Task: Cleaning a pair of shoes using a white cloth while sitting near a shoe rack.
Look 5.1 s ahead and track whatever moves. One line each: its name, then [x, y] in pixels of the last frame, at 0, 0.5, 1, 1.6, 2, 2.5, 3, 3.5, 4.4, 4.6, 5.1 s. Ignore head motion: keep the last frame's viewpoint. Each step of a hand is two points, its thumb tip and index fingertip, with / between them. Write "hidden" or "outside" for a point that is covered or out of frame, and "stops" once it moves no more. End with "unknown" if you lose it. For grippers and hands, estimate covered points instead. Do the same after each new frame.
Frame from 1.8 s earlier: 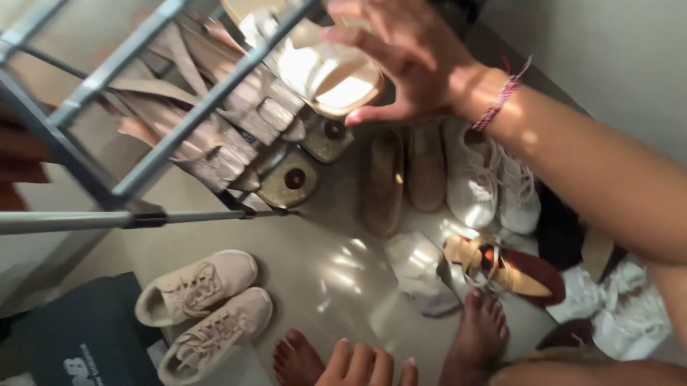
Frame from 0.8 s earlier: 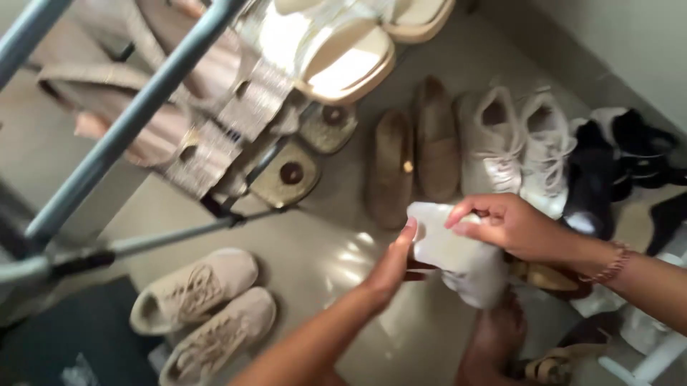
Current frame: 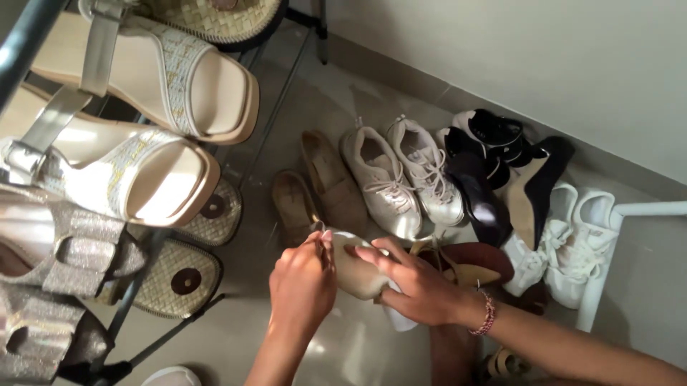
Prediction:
white cloth: [363, 273] [435, 220] [527, 201] [544, 206] [540, 198] [546, 177] [414, 298] [408, 318] [356, 260] [367, 255] [461, 168]
cream Mary Jane shoe with black lining: [477, 158] [477, 158] [477, 158] [490, 157] [495, 149] [498, 130] [346, 273] [308, 271] [302, 299] [312, 307] [324, 325]
cream Mary Jane shoe with black lining: [498, 135] [498, 135] [498, 135] [522, 132] [538, 118] [565, 78] [382, 218] outside stops
left hand: [325, 236]/[330, 242] [401, 237]/[372, 189] [404, 244]/[399, 223] [388, 243]/[384, 225] [372, 244]/[367, 221] [306, 233]/[306, 210] [329, 271]/[336, 245] [289, 264]/[318, 248] [331, 265]/[324, 237] [341, 267]/[334, 239] [345, 280]/[345, 245]
right hand: [384, 292]/[357, 248] [476, 192]/[452, 198] [496, 184]/[474, 160] [505, 188]/[518, 171] [515, 173]/[540, 162] [527, 148]/[563, 145] [380, 253]/[393, 232] [381, 283]/[380, 239] [374, 299]/[332, 268] [385, 305]/[361, 276] [483, 128]/[463, 127]

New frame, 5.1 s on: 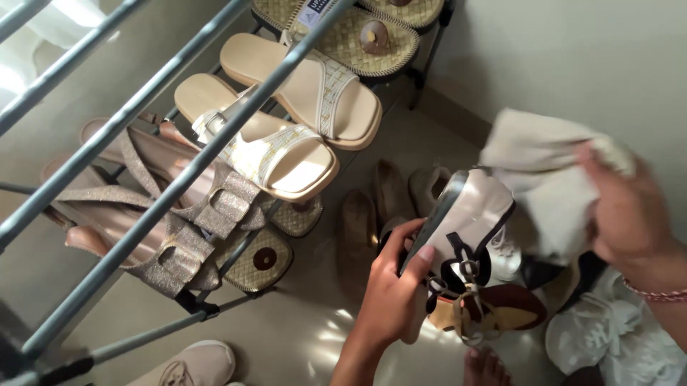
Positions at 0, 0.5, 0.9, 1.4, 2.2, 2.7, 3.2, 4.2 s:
white cloth: [547, 182] [666, 219] hidden hidden outside outside [535, 366] [455, 294]
cream Mary Jane shoe with black lining: [459, 236] [494, 237] hidden hidden outside outside [400, 327] [386, 347]
left hand: [429, 248]/[427, 225] [404, 276]/[429, 226] unknown
right hand: [578, 150]/[557, 148] [642, 106]/[587, 119] unknown

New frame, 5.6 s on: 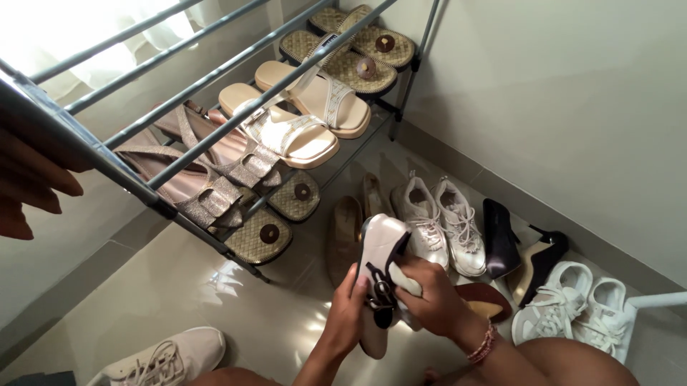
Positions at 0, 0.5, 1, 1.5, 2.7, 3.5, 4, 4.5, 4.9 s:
white cloth: [405, 282] [443, 312] [411, 313] [434, 288] [456, 287] [438, 279] [442, 261] [431, 280] [413, 251]
cream Mary Jane shoe with black lining: [379, 279] [392, 276] [372, 282] [377, 293] [369, 285] [356, 281] [352, 278] [364, 281] [381, 279]
left hand: [367, 276]/[377, 263] [378, 289]/[372, 265] [353, 278]/[364, 267] [351, 277]/[381, 277] [349, 275]/[365, 275] [329, 269]/[357, 263] [324, 270]/[351, 262] [338, 276]/[356, 265] [363, 285]/[371, 273]
right hand: [398, 287]/[397, 280] [440, 257]/[421, 270] [407, 295]/[396, 286] [438, 261]/[427, 256] [457, 258]/[442, 257] [465, 238]/[440, 247] [487, 247]/[452, 241] [454, 254]/[435, 251] [403, 299]/[398, 267]

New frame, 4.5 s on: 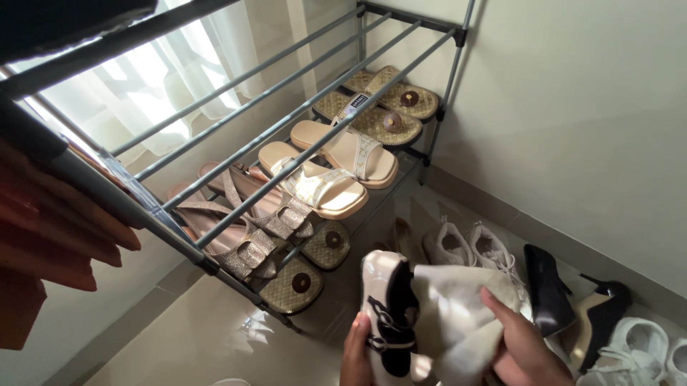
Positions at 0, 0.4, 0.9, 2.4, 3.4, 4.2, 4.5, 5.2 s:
white cloth: [459, 320] [439, 288] [434, 328] [447, 338] [456, 332] [496, 294] [421, 328] [433, 317]
cream Mary Jane shoe with black lining: [389, 320] [406, 318] [406, 325] [407, 311] [388, 307] stops
left hand: [362, 314]/[381, 302] [388, 324]/[396, 311] [387, 319]/[394, 310] [397, 310]/[389, 300] [372, 301]/[375, 296] [365, 297]/[380, 294] [369, 298]/[383, 296] [366, 298]/[377, 299]
right hand: [482, 292]/[462, 288] [431, 339]/[424, 305] [431, 336]/[428, 325] [435, 315]/[425, 312] [470, 301]/[454, 298] [548, 284]/[490, 240] [429, 337]/[416, 303] [430, 334]/[417, 309]

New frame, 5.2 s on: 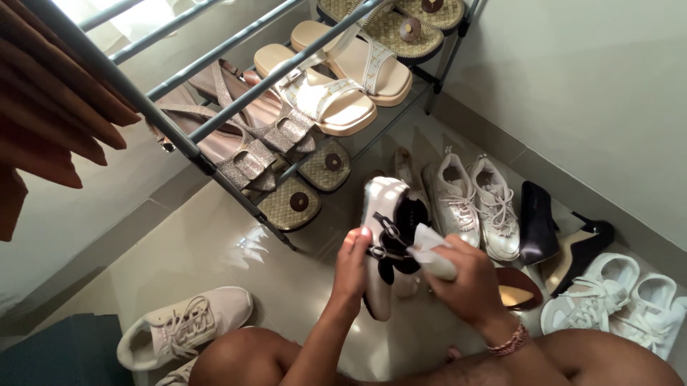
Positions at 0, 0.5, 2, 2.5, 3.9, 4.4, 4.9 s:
white cloth: [433, 255] [394, 277] [426, 280] [467, 261] [421, 313] [437, 276] [414, 314]
cream Mary Jane shoe with black lining: [385, 242] [380, 244] [384, 268] [396, 288] [363, 239] [388, 233] [381, 233]
left hand: [366, 233]/[376, 236] [362, 241]/[372, 244] [359, 242]/[390, 247] [379, 256]/[415, 276] [337, 227]/[367, 221] [365, 234]/[382, 231] [360, 229]/[373, 223]
right hand: [427, 271]/[418, 247] [398, 299]/[385, 266] [424, 287]/[419, 272] [462, 259]/[449, 238] [407, 315]/[404, 302] [430, 284]/[419, 266] [416, 328]/[415, 324]

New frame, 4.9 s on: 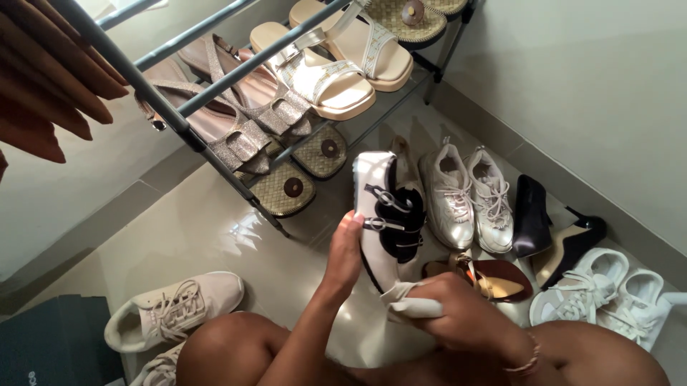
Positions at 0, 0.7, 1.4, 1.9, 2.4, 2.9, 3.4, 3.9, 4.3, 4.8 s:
white cloth: [411, 303] [406, 291] [417, 293] [415, 277] [427, 295] [425, 294] [448, 264] [429, 290] [423, 294] [421, 293]
cream Mary Jane shoe with black lining: [381, 223] [379, 228] [378, 233] [372, 234] [372, 238] [373, 237] [372, 229] [371, 217] [394, 209] [382, 209]
left hand: [360, 217]/[373, 213] [351, 219]/[380, 217] [359, 224]/[398, 229] [356, 225]/[390, 223] [349, 227]/[377, 224] [347, 227]/[374, 223] [342, 222]/[370, 217] [349, 221]/[366, 215] [374, 229]/[369, 211] [376, 227]/[355, 204]
right hand: [412, 317]/[412, 314] [413, 304]/[380, 280] [413, 309]/[389, 287] [424, 264]/[414, 263] [414, 287]/[408, 277] [404, 276]/[399, 283] [443, 249]/[434, 248] [431, 254]/[420, 260] [429, 251]/[419, 267] [431, 254]/[420, 273]

